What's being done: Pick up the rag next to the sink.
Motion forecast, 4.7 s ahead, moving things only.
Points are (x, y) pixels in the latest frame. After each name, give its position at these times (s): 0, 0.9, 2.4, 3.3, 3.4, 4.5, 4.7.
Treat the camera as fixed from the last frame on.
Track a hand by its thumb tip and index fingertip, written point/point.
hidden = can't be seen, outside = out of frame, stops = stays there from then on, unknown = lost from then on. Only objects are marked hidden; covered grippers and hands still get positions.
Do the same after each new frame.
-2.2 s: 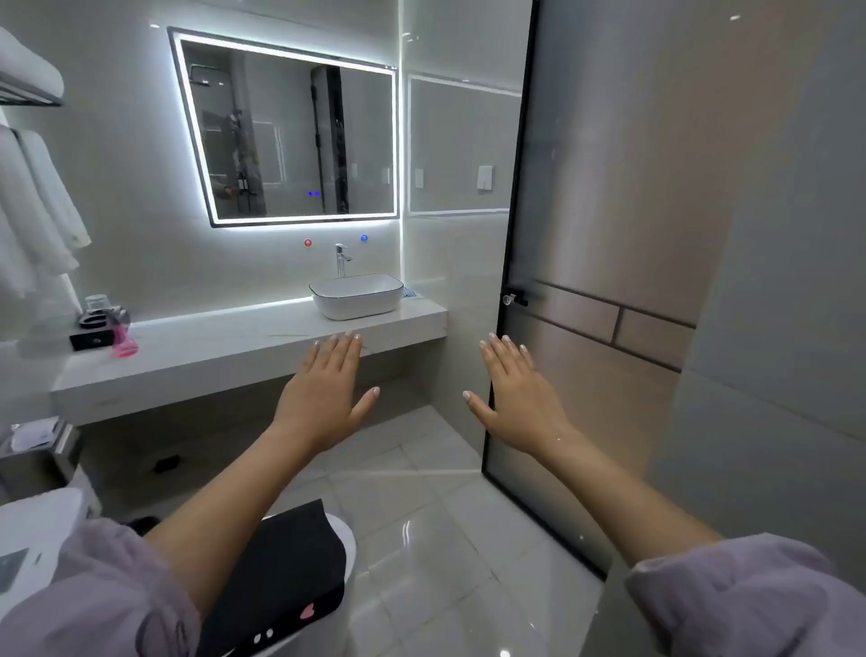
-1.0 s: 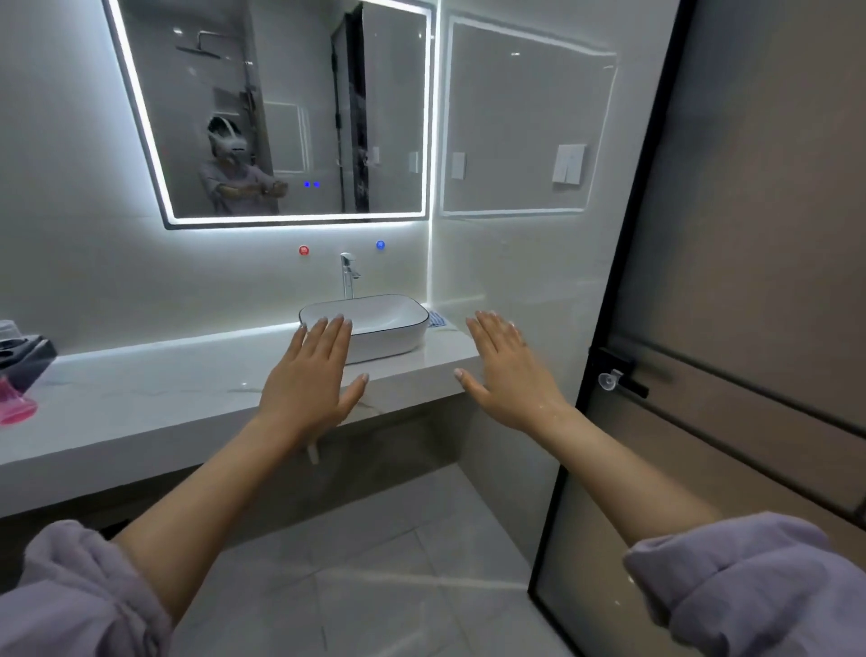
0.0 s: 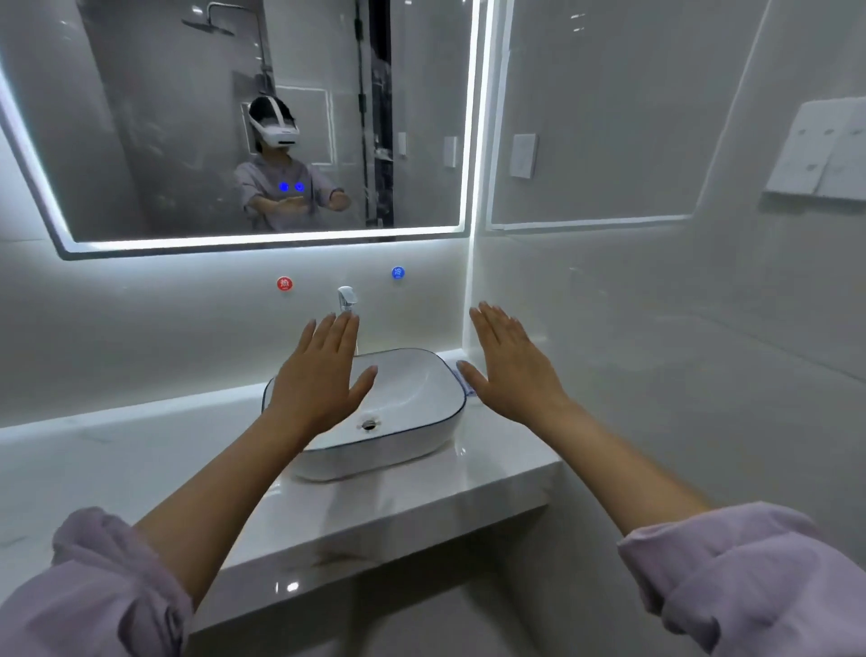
blue and white striped rag: (465, 386) (465, 386) (465, 386) (464, 380) (464, 381) (463, 324) (463, 306)
left hand: (376, 363)/(351, 311) (386, 284)/(363, 265) (441, 333)/(426, 322) (459, 376)/(444, 377) (456, 378)/(442, 379) (454, 313)/(453, 315) (454, 295)/(452, 298)
right hand: (462, 356)/(479, 303) (431, 279)/(436, 250) (463, 336)/(474, 321) (466, 375)/(478, 370) (467, 378)/(476, 370) (465, 320)/(462, 328) (467, 299)/(458, 307)

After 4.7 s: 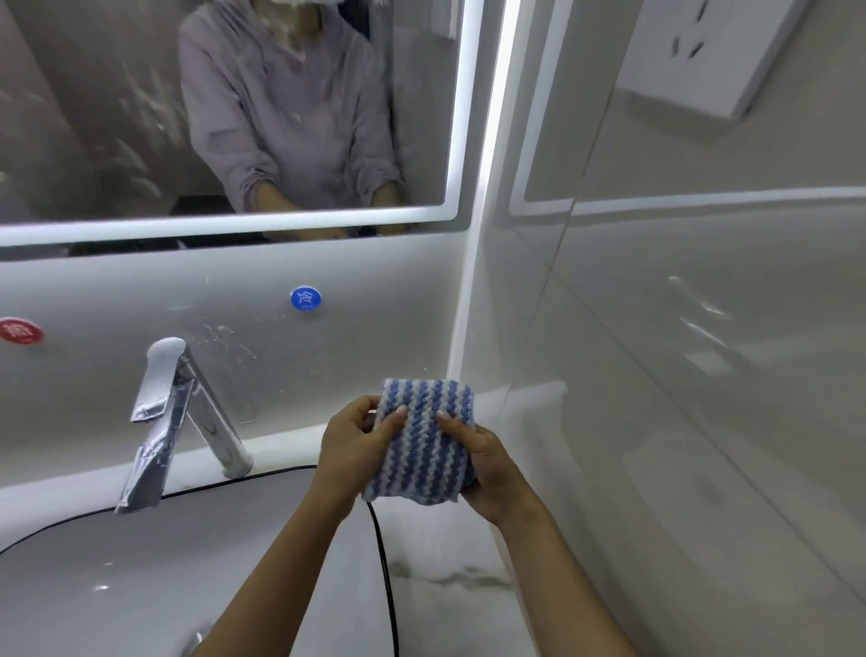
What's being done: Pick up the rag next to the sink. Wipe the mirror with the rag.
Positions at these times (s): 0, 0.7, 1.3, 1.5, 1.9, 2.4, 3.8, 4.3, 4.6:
blue and white striped rag: (422, 440) (341, 457) outside outside hidden hidden hidden outside outside
left hand: (405, 406)/(402, 406) (169, 443)/(200, 450) outside outside outside unknown
right hand: (435, 415)/(418, 418) (372, 409)/(328, 422) outside outside unknown

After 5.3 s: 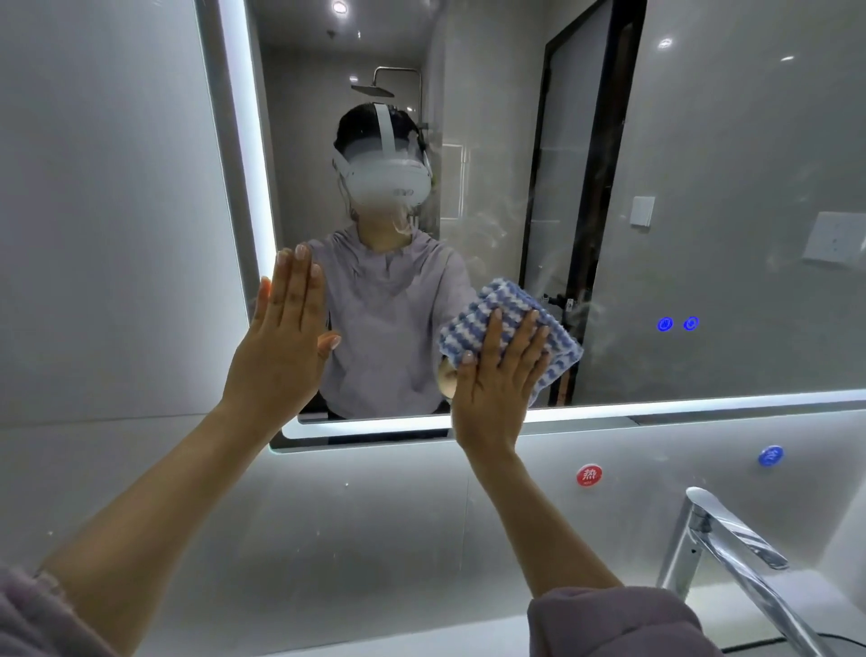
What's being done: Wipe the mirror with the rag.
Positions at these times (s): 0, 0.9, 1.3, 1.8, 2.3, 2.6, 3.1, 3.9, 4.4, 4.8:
blue and white striped rag: (507, 341) (558, 355) (472, 367) (589, 355) (534, 328) (482, 310) (591, 269) (433, 212) (500, 181) (402, 257)
left hand: (339, 327)/(312, 264) (338, 327)/(313, 264) (348, 338)/(314, 264) (349, 340)/(314, 262) (352, 337)/(315, 262) stops
right hand: (475, 349)/(509, 310) (532, 372)/(554, 329) (423, 390)/(443, 340) (558, 364)/(592, 327) (476, 330)/(518, 285) (425, 337)/(439, 285) (541, 261)/(586, 226) (383, 250)/(386, 186) (434, 202)/(456, 140) (367, 304)/(346, 254)

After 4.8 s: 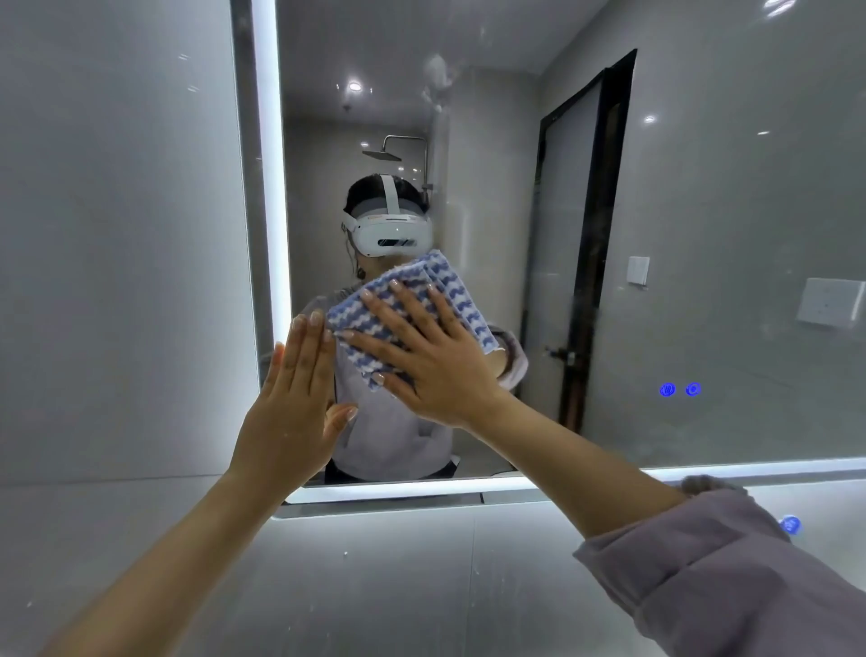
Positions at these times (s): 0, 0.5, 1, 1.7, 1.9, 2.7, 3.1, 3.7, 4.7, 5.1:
blue and white striped rag: (410, 322) (452, 187) (406, 334) (414, 237) (432, 309) (457, 149) (401, 265) (432, 167) (456, 106) (411, 197)
left hand: (363, 397)/(327, 331) (359, 397)/(324, 331) (361, 402)/(329, 331) (361, 396)/(325, 331) (362, 397)/(326, 333) (362, 398)/(325, 335) (361, 397)/(324, 333) (349, 282)/(291, 196) (366, 296)/(299, 192) (367, 296)/(301, 187)
right hand: (375, 367)/(357, 319) (406, 211)/(408, 156) (375, 380)/(351, 334) (375, 269)/(368, 217) (393, 346)/(383, 298) (409, 170)/(410, 109) (365, 304)/(346, 256) (390, 201)/(374, 147) (405, 128)/(405, 63) (371, 235)/(349, 184)

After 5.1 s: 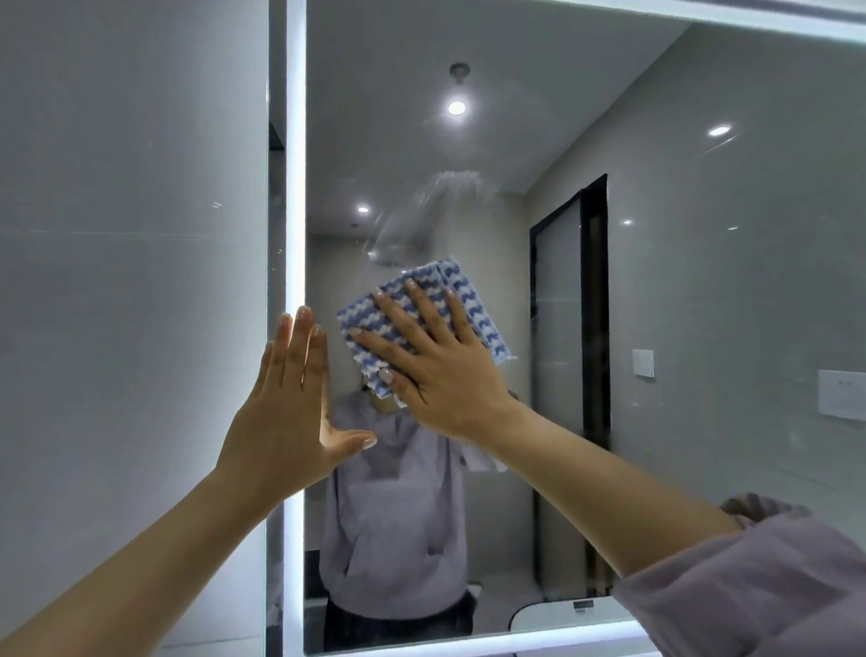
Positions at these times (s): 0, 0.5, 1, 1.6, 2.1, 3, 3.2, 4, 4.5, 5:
blue and white striped rag: (422, 331) (514, 232) (381, 240) (522, 228) (437, 199) (542, 316) (611, 303) (604, 362) (532, 336) (546, 227)
right hand: (385, 367)/(364, 322) (473, 229)/(483, 179) (343, 269)/(325, 219) (475, 218)/(495, 168) (394, 213)/(387, 159) (507, 339)/(498, 293) (577, 300)/(591, 256) (566, 365)/(570, 319) (484, 348)/(492, 295) (506, 230)/(509, 182)

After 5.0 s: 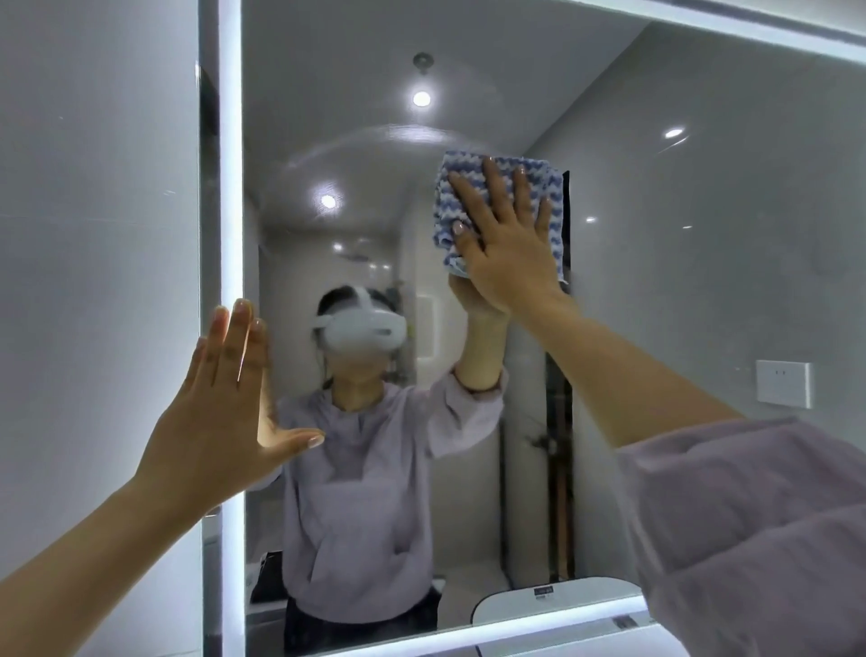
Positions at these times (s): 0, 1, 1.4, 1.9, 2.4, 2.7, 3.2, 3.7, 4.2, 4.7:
blue and white striped rag: (499, 218) (470, 299) (374, 208) (488, 163) (356, 163) (382, 140) (501, 164) (320, 173) (554, 157) (390, 110)
left hand: (325, 434)/(257, 321) (308, 325)/(246, 235) stops
right hand: (459, 221)/(462, 170) (430, 320)/(423, 267) (332, 244)/(316, 191) (447, 163)/(453, 110) (298, 177)/(299, 111) (332, 152)/(329, 92) (452, 140)/(477, 91) (269, 203)/(259, 140) (509, 141)/(534, 98) (331, 125)/(332, 60)

